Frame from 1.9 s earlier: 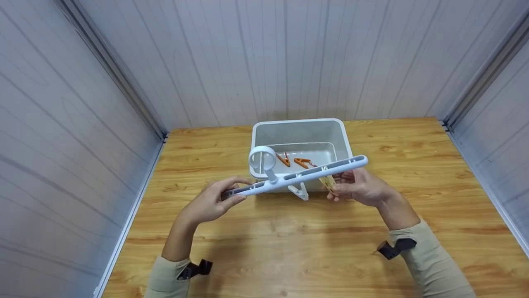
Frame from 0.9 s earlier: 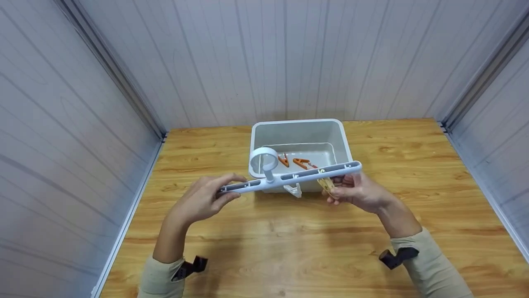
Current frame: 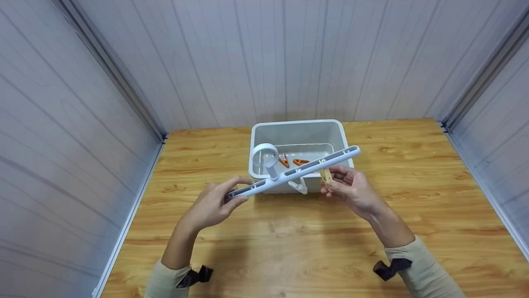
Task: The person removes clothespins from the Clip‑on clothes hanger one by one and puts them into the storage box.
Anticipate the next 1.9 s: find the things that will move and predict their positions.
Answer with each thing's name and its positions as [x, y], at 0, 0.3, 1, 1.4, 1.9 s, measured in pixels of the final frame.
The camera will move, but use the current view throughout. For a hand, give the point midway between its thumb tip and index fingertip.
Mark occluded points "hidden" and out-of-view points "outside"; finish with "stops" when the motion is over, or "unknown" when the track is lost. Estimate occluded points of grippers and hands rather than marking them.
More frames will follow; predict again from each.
white clothespin: [299, 186] [298, 186] [300, 187] [301, 186] [306, 198]

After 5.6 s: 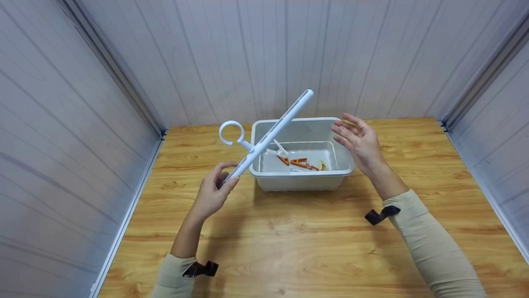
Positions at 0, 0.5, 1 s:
right hand: [338, 119] [337, 123] [331, 136]

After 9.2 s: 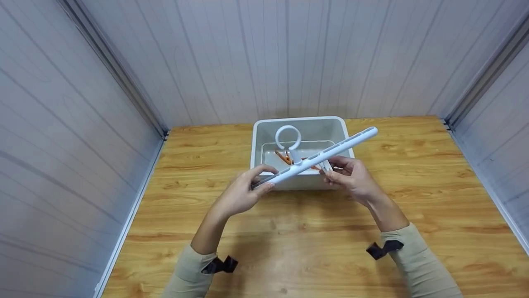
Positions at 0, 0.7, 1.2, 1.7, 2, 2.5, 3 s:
white clip-on clothes hanger: [301, 166] [301, 167] [302, 164] [306, 170] [304, 167] [297, 160] [285, 156]
white clothespin: [326, 168] [328, 167] [330, 166] [335, 167] [335, 163] [336, 156] [341, 153]
left hand: [274, 178] [274, 179] [274, 175] [278, 181] [276, 180] [270, 175] [260, 172]
right hand: [320, 166] [322, 167] [324, 167] [327, 164] [327, 162] [332, 156] [336, 152]

